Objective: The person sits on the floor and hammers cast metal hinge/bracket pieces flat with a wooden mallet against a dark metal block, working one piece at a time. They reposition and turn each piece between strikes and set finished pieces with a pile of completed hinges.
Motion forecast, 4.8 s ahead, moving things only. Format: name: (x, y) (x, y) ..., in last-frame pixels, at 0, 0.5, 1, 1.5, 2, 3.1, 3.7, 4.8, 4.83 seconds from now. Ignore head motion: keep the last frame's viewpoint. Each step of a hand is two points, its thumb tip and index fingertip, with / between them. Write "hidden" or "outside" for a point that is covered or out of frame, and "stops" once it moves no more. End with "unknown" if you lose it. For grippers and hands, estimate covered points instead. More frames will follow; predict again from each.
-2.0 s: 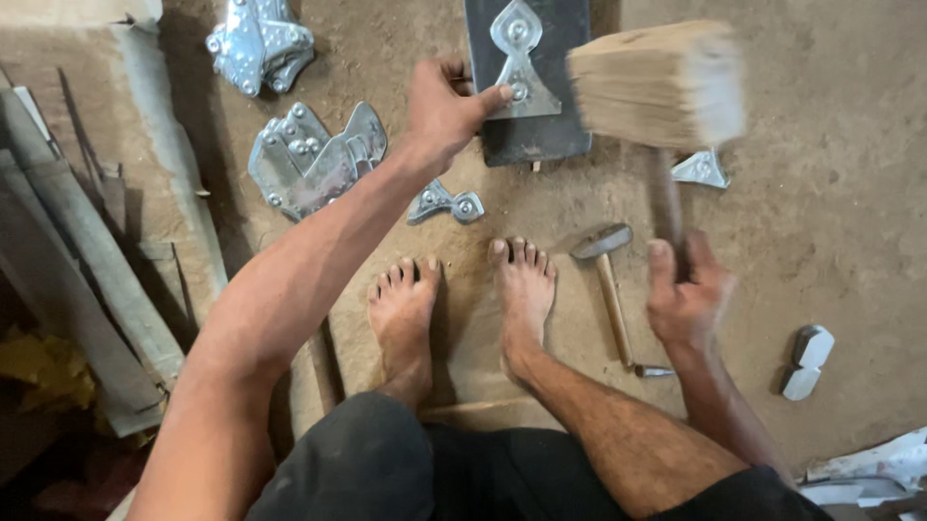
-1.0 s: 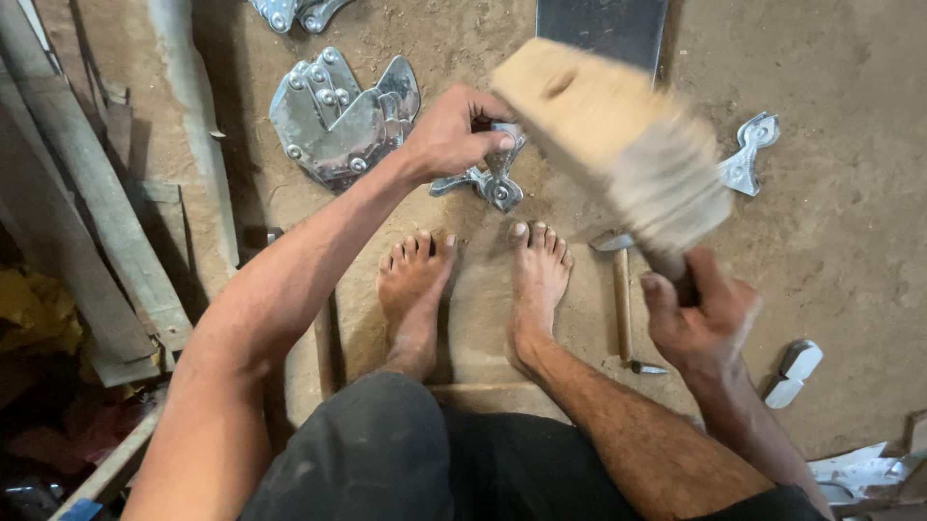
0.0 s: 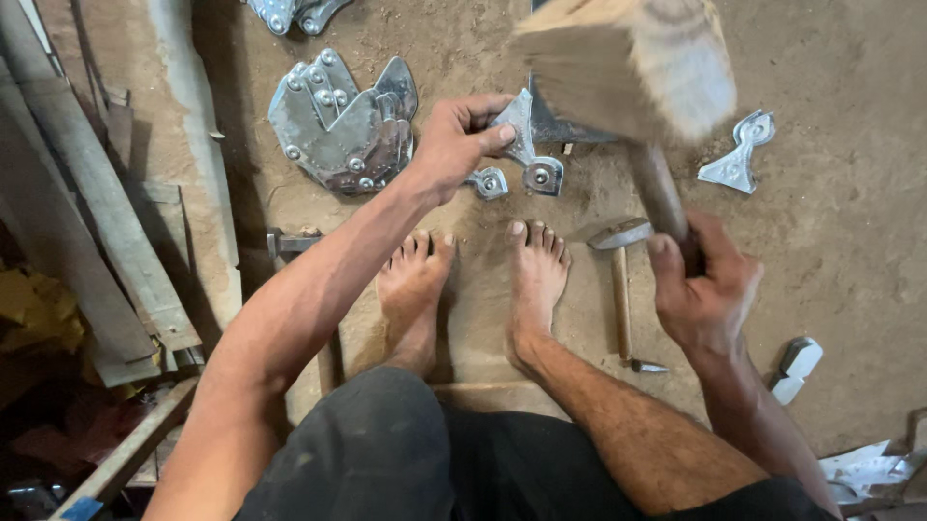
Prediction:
wooden mallet: (633, 87) (581, 94) (604, 94) (622, 67) (665, 79) (681, 119) (642, 131) (601, 171) (603, 167)
hourglass-shaped metal hinge piece: (524, 143) (525, 134) (525, 122) (526, 100) (495, 57) (529, 66) (529, 91) (524, 110) (524, 109)
left hand: (508, 134)/(521, 104) (515, 114)/(527, 87) (519, 95)/(530, 73) (519, 86)/(531, 60) (483, 77)/(473, 52) (510, 89)/(499, 65) (514, 113)/(502, 94) (521, 147)/(504, 137) (520, 147)/(503, 137)
right hand: (656, 235)/(671, 223) (632, 222)/(649, 208) (628, 218)/(646, 205) (644, 207)/(658, 206) (660, 211)/(668, 220) (675, 254)/(689, 254) (660, 264)/(678, 253) (636, 284)/(653, 270) (638, 284)/(655, 270)

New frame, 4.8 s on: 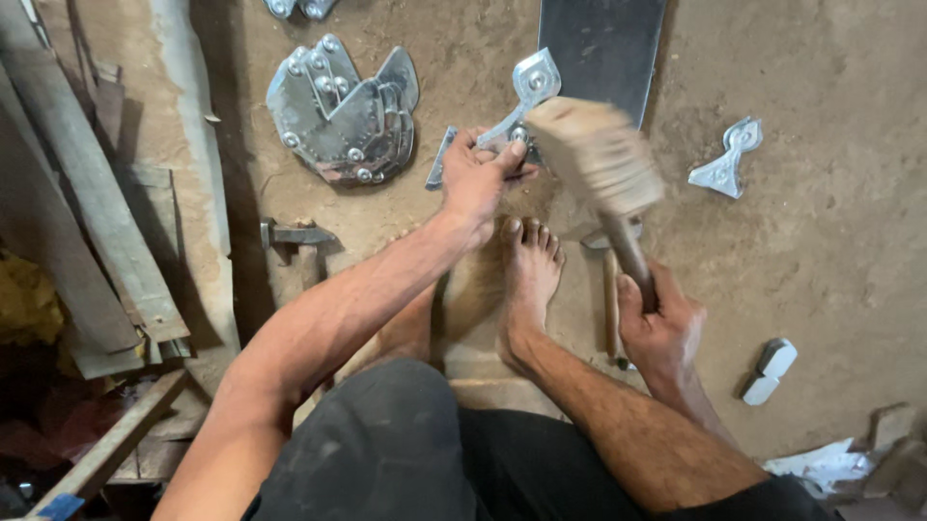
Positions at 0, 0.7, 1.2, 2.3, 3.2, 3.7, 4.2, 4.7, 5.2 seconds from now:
wooden mallet: (598, 168) (681, 127) (635, 101) (586, 128) (631, 118) (603, 103) (613, 16) stops
hourglass-shaped metal hinge piece: (521, 107) (540, 114) (548, 150) (503, 148) (517, 144) (501, 139) (514, 197) (519, 132) (490, 84)
left hand: (517, 145)/(500, 134) (541, 85)/(529, 62) (515, 132)/(512, 117) (517, 121)/(519, 59) (515, 130)/(505, 83) (513, 120)/(518, 61) (512, 213)/(539, 150) (517, 161)/(506, 156) (508, 113)/(507, 110)
right hand: (630, 283)/(646, 270) (663, 267)/(655, 275) (643, 246)/(656, 238) (636, 250)/(652, 242) (655, 246)/(667, 240) (639, 221)/(661, 208) (524, 210)/(531, 206) (549, 173)/(550, 173) (652, 117)/(692, 102)

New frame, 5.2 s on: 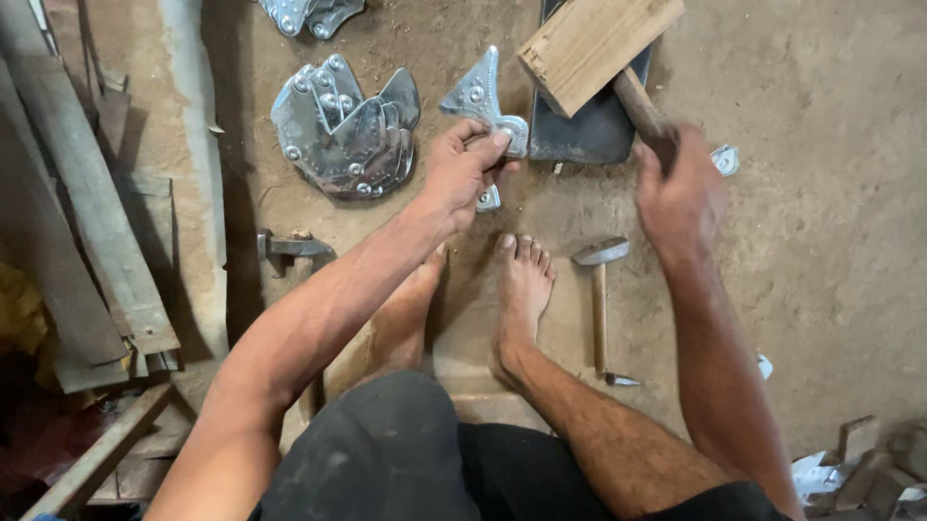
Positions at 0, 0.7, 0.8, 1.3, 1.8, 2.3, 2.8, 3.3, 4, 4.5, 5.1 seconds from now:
wooden mallet: (605, 49) (602, 191) (585, 164) (620, 183) (634, 161) (609, 205) (641, 182) (604, 223) (580, 192) (697, 175) (694, 134)
hourglass-shaped metal hinge piece: (485, 107) (492, 109) (492, 106) (499, 112) (507, 120) (517, 127) (512, 130) (506, 129) (487, 118) (537, 80) (549, 95)
left hand: (502, 135)/(501, 132) (513, 136)/(509, 139) (513, 137)/(511, 137) (515, 146)/(511, 145) (515, 159)/(508, 158) (523, 165)/(514, 163) (516, 170)/(509, 165) (514, 169)/(505, 167) (499, 157)/(487, 156) (525, 79)/(492, 39) (539, 94)/(531, 79)
right hand: (640, 142)/(676, 130) (608, 281)/(626, 282) (607, 271)/(621, 269) (624, 277)/(634, 271) (638, 276)/(646, 286) (632, 292)/(642, 289) (647, 290)/(655, 299) (629, 304)/(640, 314) (611, 281)/(632, 293) (653, 279)/(639, 294) (663, 253)/(691, 227)

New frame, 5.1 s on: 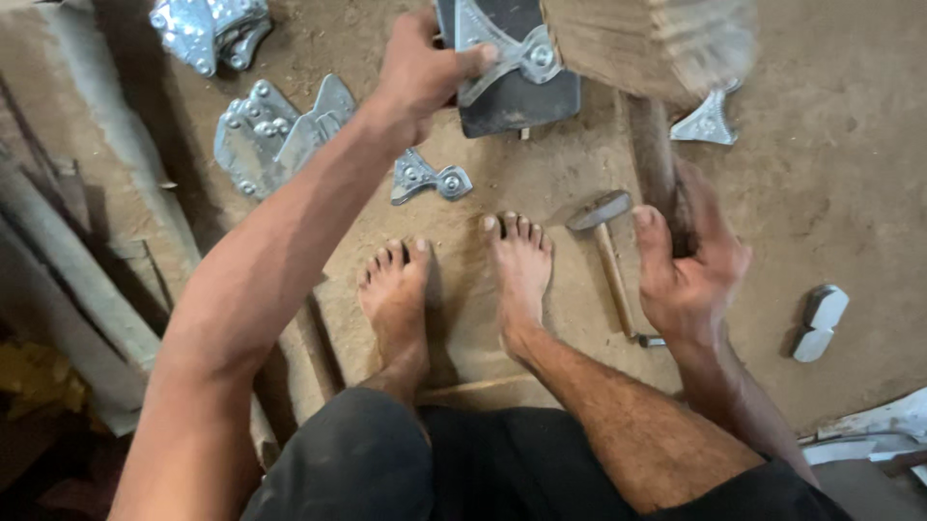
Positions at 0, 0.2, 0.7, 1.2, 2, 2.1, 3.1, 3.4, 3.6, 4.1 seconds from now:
wooden mallet: (649, 61) (576, 49) (587, 56) (592, 44) outside outside (684, 89) (693, 33) (677, 27) (632, 23)
hourglass-shaped metal hinge piece: (501, 54) (492, 50) (500, 53) (506, 53) (516, 45) (521, 51) (529, 35) (510, 34) (504, 37) (489, 42)
left hand: (488, 56)/(479, 41) (498, 51)/(487, 33) (502, 52)/(491, 35) (502, 54)/(493, 35) (510, 45)/(491, 26) (519, 44)/(506, 7) (517, 41)/(426, 1) (505, 34)/outside (494, 38)/outside (485, 40)/outside
right hand: (644, 206)/(673, 168) (605, 195)/(633, 147) (604, 192)/(640, 145) (602, 183)/(632, 137) (580, 112)/(591, 93) (615, 158)/(632, 110) (662, 226)/(639, 218) (678, 168)/(660, 178) (670, 160)/(649, 151) (638, 168)/(636, 146)

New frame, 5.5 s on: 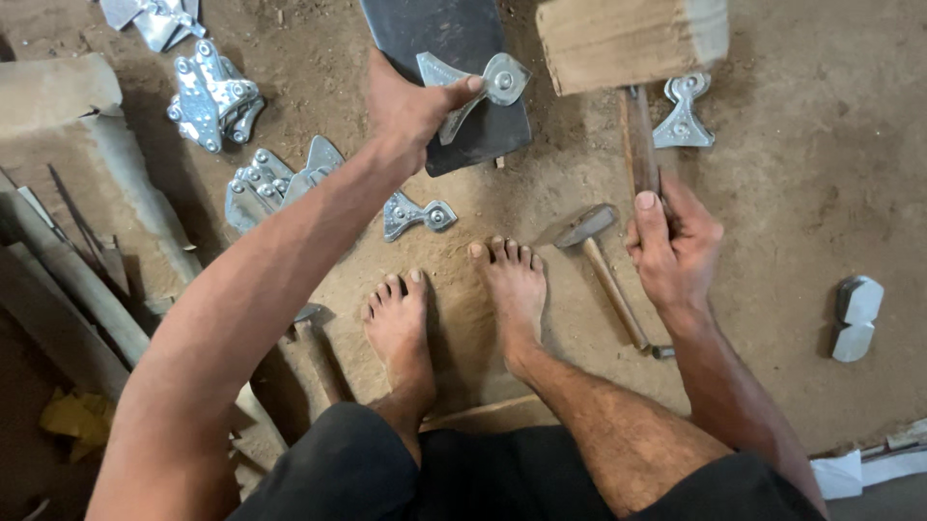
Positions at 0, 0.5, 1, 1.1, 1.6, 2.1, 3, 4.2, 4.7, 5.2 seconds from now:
wooden mallet: (632, 58) (581, 61) (639, 71) (638, 71) (561, 112) (546, 134) (628, 103) (516, 173) (543, 140) (568, 155)
hourglass-shaped metal hinge piece: (469, 87) (452, 90) (465, 155) (467, 156) (458, 176) (472, 170) (473, 140) (429, 121) (431, 126) (443, 126)
left hand: (470, 86)/(404, 43) (464, 88)/(421, 42) (461, 141)/(383, 96) (484, 127)/(391, 47) (447, 158)/(449, 142) (460, 151)/(461, 135) (462, 143)/(470, 128) (454, 156)/(448, 152) (453, 151)/(446, 152) (456, 160)/(446, 159)
right hand: (644, 195)/(637, 176) (613, 192)/(601, 184) (647, 213)/(635, 198) (645, 212)/(630, 201) (609, 237)/(604, 216) (606, 242)/(608, 209) (650, 236)/(652, 207) (588, 259)/(596, 220) (608, 246)/(611, 215) (626, 263)/(627, 228)

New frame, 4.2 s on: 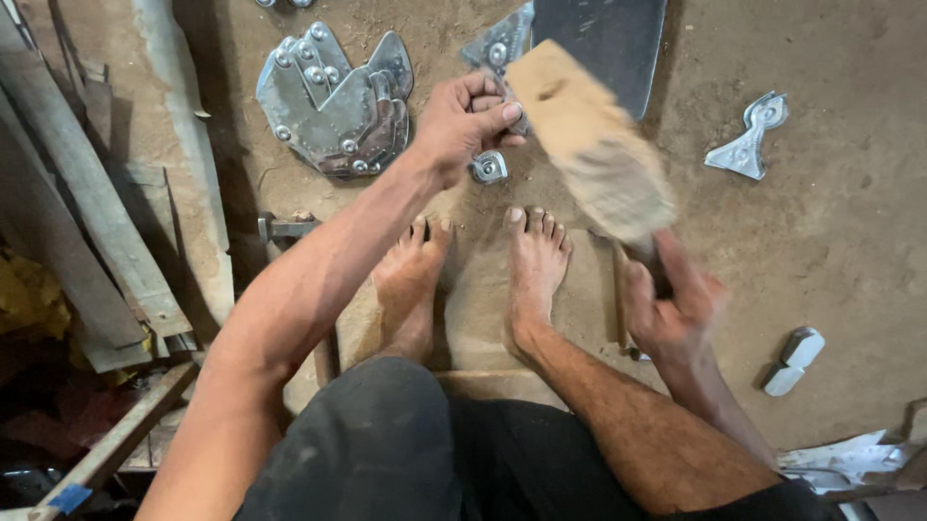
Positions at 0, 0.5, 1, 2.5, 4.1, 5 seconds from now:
wooden mallet: (594, 148) (624, 122) (643, 145) (735, 107) (619, 176) (721, 194)
hourglass-shaped metal hinge piece: (503, 61) (504, 67) (520, 72) (549, 32) (653, 213) (560, 49)
left hand: (515, 108)/(510, 101) (519, 102)/(509, 101) (520, 114)/(509, 108) (556, 33)/outside (514, 203)/(529, 182) (543, 58)/(517, 30)
right hand: (634, 255)/(655, 219) (648, 247)/(661, 218) (657, 268)/(670, 235) (685, 234)/(665, 248) (716, 210)/(695, 188) (661, 305)/(659, 310)

